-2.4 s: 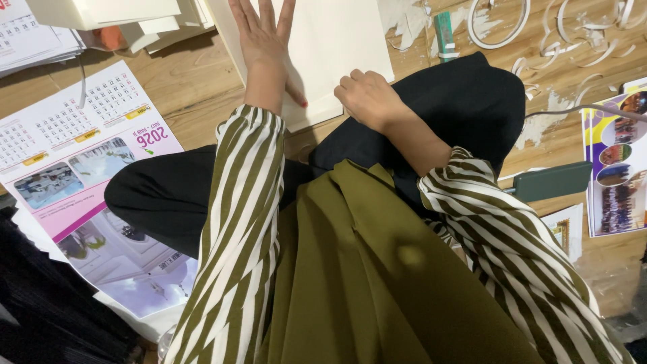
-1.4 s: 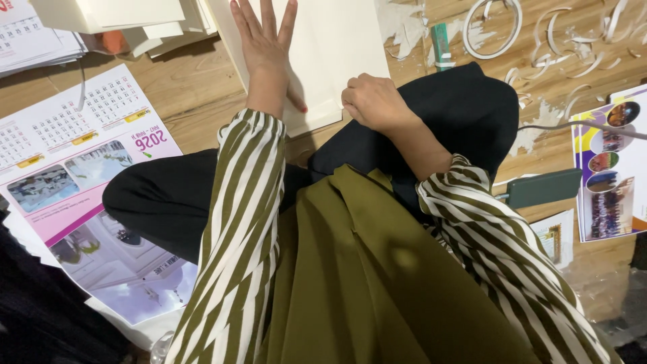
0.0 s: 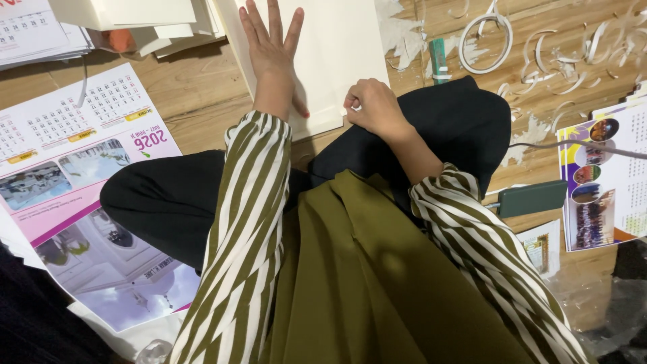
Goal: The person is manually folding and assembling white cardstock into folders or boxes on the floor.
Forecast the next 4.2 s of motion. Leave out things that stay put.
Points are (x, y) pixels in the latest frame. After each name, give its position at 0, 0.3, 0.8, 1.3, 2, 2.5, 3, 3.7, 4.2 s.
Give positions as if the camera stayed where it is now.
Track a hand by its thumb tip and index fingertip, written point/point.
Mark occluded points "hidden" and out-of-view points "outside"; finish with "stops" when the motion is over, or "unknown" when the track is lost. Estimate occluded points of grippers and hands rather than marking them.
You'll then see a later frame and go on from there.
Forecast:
cream folded cardstock: (308, 59) (309, 57) (311, 53) (307, 52) (310, 44) (306, 55) (311, 38) (306, 37) (305, 53)
right hand: (353, 112)/(352, 109) (350, 114)/(354, 109) (353, 114)/(355, 111) (353, 114)/(356, 117) (352, 116)/(357, 117) (355, 125)/(349, 116) (360, 123)/(354, 114) (350, 104)/(348, 104) (350, 107)/(351, 105)

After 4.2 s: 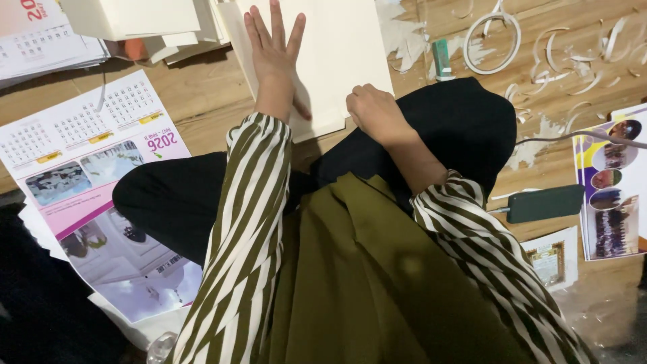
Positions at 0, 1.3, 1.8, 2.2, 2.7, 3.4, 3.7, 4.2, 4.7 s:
cream folded cardstock: (311, 59) (311, 46) (306, 55) (307, 57) (310, 34) (307, 35) (314, 36) (311, 60) (312, 39)
left hand: (303, 112)/(301, 12) (309, 114)/(296, 16) (297, 112)/(287, 14) (276, 81)/(297, 13) (308, 110)/(299, 4) (305, 108)/(297, 4) (308, 97)/(305, 2) (304, 108)/(300, 12) (299, 95)/(302, 3)
right hand: (355, 110)/(356, 108) (342, 101)/(343, 106) (352, 110)/(353, 110) (355, 111)/(351, 106) (354, 104)/(352, 96) (351, 103)/(348, 99) (358, 98)/(360, 99) (347, 113)/(353, 109) (358, 95)/(358, 101)

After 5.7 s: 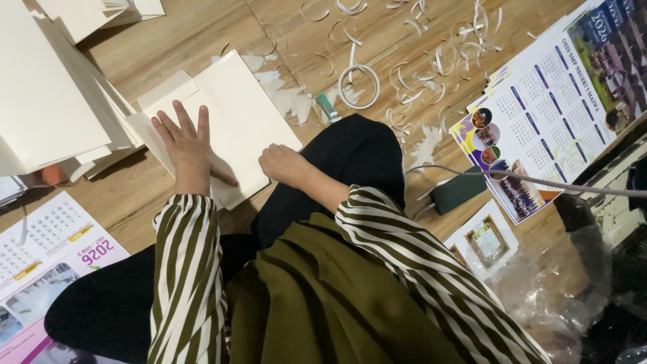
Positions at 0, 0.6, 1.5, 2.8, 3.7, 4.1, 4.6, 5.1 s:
cream folded cardstock: (218, 127) (232, 145) (239, 150) (237, 151) (233, 149) stops
left hand: (235, 184)/(200, 108) (238, 188)/(211, 113) (242, 186)/(211, 122) stops
right hand: (268, 161)/(269, 162) (276, 165)/(279, 165) (282, 168)/(279, 165) (283, 166)/(283, 164) (282, 165)/(283, 164) stops

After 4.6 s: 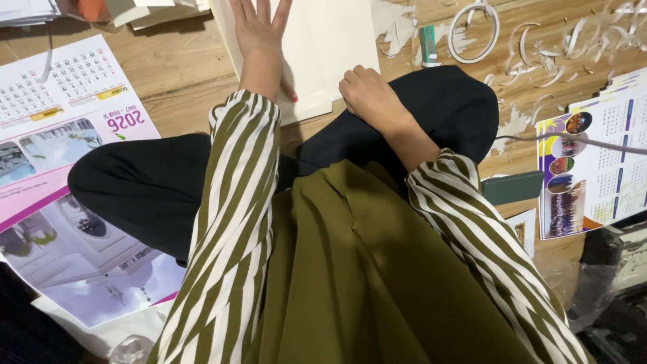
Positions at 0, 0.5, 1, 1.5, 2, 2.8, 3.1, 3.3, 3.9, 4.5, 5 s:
cream folded cardstock: (300, 47) (298, 50) (296, 42) (298, 38) (298, 42) (293, 41) (295, 40) (297, 40) (287, 31) (291, 29) (287, 37)
left hand: (289, 92)/outside (290, 97)/outside (287, 95)/outside (289, 95)/outside (293, 94)/outside (290, 94)/outside (291, 94)/outside (291, 93)/outside (335, 66)/(351, 19) (339, 65)/(359, 25) (332, 58)/(353, 24)
right hand: (349, 90)/(352, 91) (349, 85)/(353, 85) (351, 92)/(353, 83) (355, 86)/(356, 86) (358, 90)/(358, 88) (368, 86)/(367, 86) (389, 77)/(389, 77) (398, 64)/(395, 76) (377, 76)/(389, 73) (382, 72)/(384, 76) (382, 79)/(389, 79)

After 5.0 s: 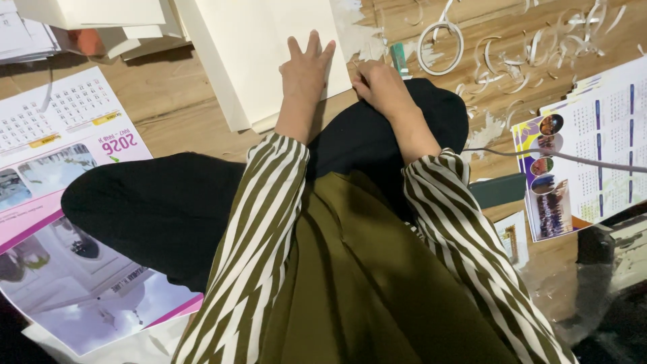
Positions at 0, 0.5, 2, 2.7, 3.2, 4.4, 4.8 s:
cream folded cardstock: (268, 51) (267, 53) (272, 25) stops
left hand: (312, 70)/(329, 39) (314, 72)/(331, 39) (324, 67)/(341, 37) (326, 73)/(338, 33) (325, 66)/(338, 26) stops
right hand: (358, 85)/(363, 84) (351, 83)/(353, 81) (353, 70)/(353, 70) (351, 69)/(351, 72) (351, 72)/(349, 73) (352, 72)/(351, 72) (351, 78)/(350, 76)

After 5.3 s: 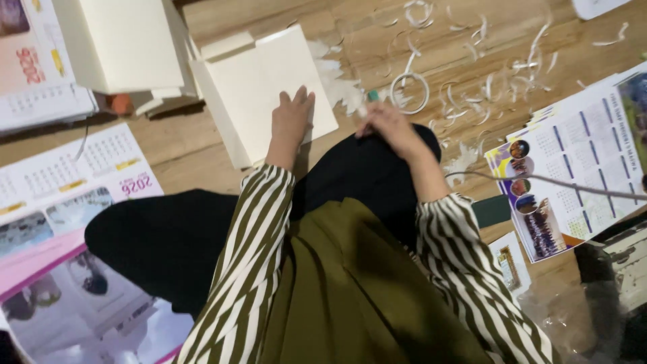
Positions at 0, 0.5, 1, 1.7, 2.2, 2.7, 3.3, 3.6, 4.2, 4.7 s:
cream folded cardstock: (266, 95) (272, 111) (268, 108) (267, 97) (267, 99) (267, 100) (263, 102) (262, 100) (267, 112) (264, 102)
white tape backing strip: (365, 108) (412, 83) stops
left hand: (308, 125)/(310, 97) (306, 143)/(300, 114) (295, 140)/(295, 110) (288, 153)/(299, 114) (291, 143)/(297, 118) (291, 146)/(291, 109) (292, 151)/(279, 115) (291, 151)/(278, 115) (295, 151)/(293, 140) (290, 151)/(290, 142)
right hand: (371, 118)/(367, 116) (341, 129)/(331, 128) (321, 146)/(312, 141) (323, 149)/(308, 143) (320, 150)/(310, 146) (318, 149)/(306, 144) (332, 159)/(304, 149) (331, 160)/(311, 152) (321, 156)/(304, 148) (324, 151)/(309, 146)

